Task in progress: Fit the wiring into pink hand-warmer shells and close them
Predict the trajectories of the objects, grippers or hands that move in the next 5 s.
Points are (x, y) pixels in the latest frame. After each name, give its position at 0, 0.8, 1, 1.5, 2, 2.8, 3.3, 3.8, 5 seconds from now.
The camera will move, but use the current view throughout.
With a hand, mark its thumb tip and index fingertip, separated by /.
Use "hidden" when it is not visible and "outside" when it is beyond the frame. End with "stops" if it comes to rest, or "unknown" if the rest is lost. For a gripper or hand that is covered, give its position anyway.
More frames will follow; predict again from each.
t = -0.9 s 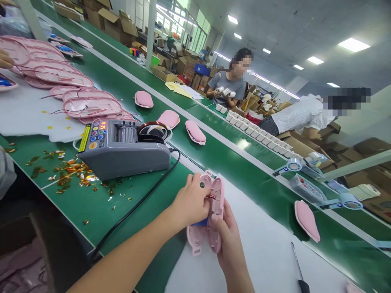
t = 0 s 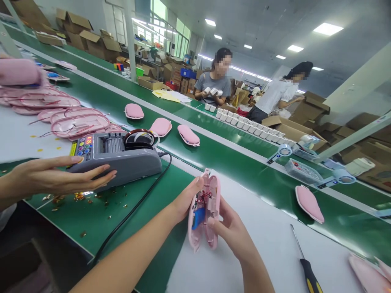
pink hand-warmer shell: (204, 212) (202, 210) (204, 208) (202, 205) (200, 205) (201, 207) (231, 231) (226, 219) (230, 217)
left hand: (204, 176)/(212, 182) (202, 175)/(214, 188) (202, 174)/(213, 187) (204, 192)/(200, 173) (195, 190)/(201, 169) (213, 187)/(209, 178) (235, 247)/(223, 193) (238, 245)/(229, 200) (221, 209)/(217, 204)
right hand: (208, 215)/(210, 187) (212, 215)/(209, 193) (214, 209)/(211, 190) (211, 207)/(212, 186) (203, 211)/(210, 185) (199, 214)/(203, 194) unknown

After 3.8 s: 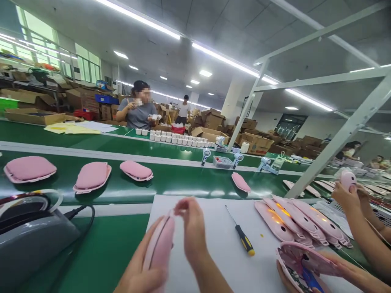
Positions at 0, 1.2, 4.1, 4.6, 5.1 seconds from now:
pink hand-warmer shell: (159, 251) (175, 241) (187, 236) (201, 196) (206, 180)
pink hand-warmer shell: (136, 171) (136, 171) (136, 171) (136, 171) (144, 194)
left hand: (176, 268)/(171, 223) (167, 238)/(167, 234) unknown
right hand: (186, 202)/(171, 216) (186, 222)/(184, 220) (199, 244)/(193, 230) (213, 198)/(209, 207) (192, 205)/(190, 204)

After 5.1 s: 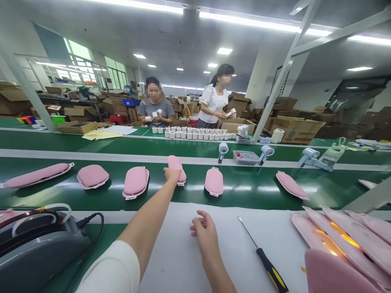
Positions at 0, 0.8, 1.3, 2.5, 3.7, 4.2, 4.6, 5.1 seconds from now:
pink hand-warmer shell: (164, 187) (180, 251) (180, 276) (186, 287) (153, 283) (153, 264) (161, 280) (181, 286)
right hand: (197, 217)/(197, 213) (182, 240)/(178, 228) (188, 267)/(174, 259) (165, 249)/(166, 264) (168, 249)/(165, 255) (194, 220)/(193, 217) (183, 233)/(179, 232) (171, 247)/(170, 259)

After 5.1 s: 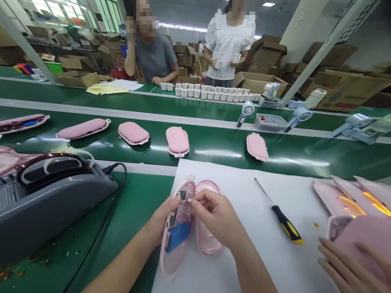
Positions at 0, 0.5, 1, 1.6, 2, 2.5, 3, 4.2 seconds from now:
pink hand-warmer shell: (191, 222) (192, 223) (190, 227) (189, 231) (190, 232) (191, 230) (192, 225) (194, 234)
left hand: (185, 198)/(194, 190) (185, 194)/(196, 187) (183, 197)/(193, 187) (180, 198)/(195, 188) (177, 198)/(197, 188) (183, 192)/(195, 188) (183, 206)/(191, 184) (176, 222)/(175, 186)
right hand: (192, 200)/(190, 208) (214, 181)/(209, 182) (198, 197)/(201, 207) (190, 210)/(192, 219) (190, 209)/(194, 219) (194, 203)/(193, 209) (208, 223)/(230, 192) (207, 241)/(206, 214)

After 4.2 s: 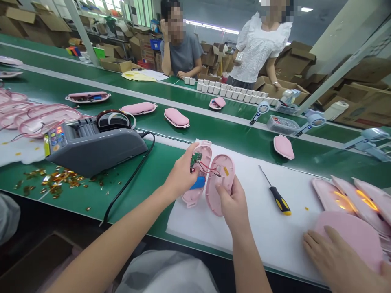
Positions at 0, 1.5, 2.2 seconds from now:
pink hand-warmer shell: (208, 177) (203, 174) (199, 175)
left hand: (196, 168)/(198, 144) (200, 161)/(197, 146) (200, 158)/(204, 153)
right hand: (217, 180)/(218, 168) (200, 176)/(209, 156) (204, 174)/(205, 159)

